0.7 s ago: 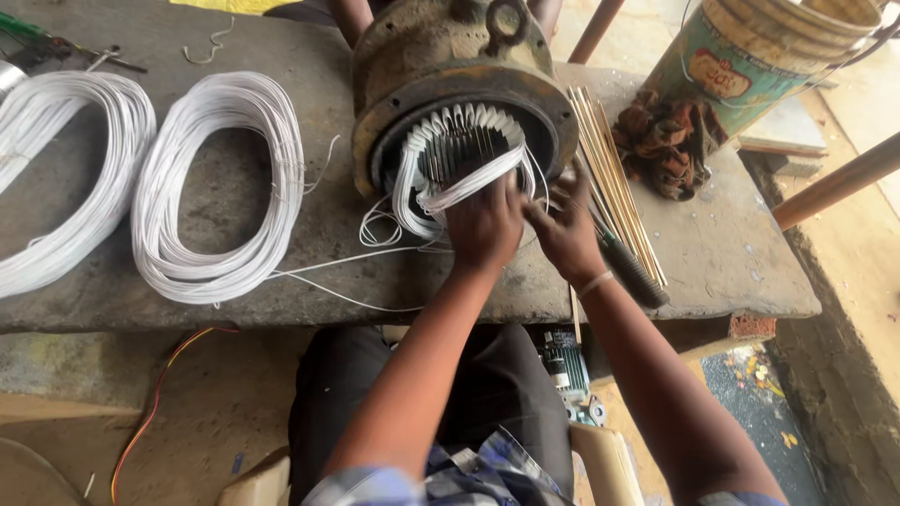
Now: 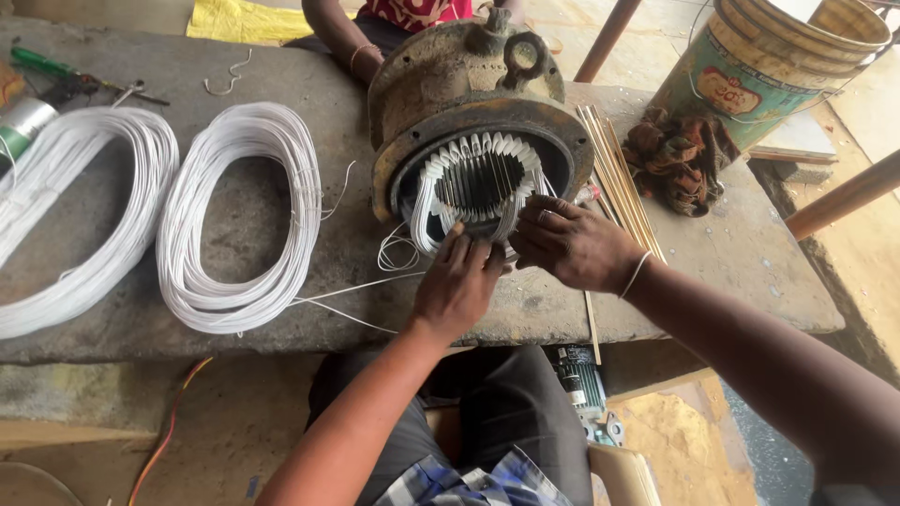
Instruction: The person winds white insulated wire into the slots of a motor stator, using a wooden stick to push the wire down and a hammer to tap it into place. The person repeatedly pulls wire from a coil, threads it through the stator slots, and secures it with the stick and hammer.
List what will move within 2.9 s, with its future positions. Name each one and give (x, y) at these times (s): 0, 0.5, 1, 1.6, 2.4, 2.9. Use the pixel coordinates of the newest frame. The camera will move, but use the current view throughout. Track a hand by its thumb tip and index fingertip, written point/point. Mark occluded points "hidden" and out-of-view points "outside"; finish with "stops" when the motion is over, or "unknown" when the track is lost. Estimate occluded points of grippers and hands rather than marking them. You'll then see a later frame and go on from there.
left hand: (503, 270)/(494, 251) (483, 264)/(478, 262) (502, 181)/(501, 178) (518, 176)/(510, 179) (539, 202)/(512, 193) (549, 186)/(522, 178)
right hand: (529, 255)/(516, 238) (512, 254)/(516, 242) (530, 215)/(563, 178) (534, 220)/(558, 197) (530, 223)/(551, 202) (548, 207)/(565, 190)

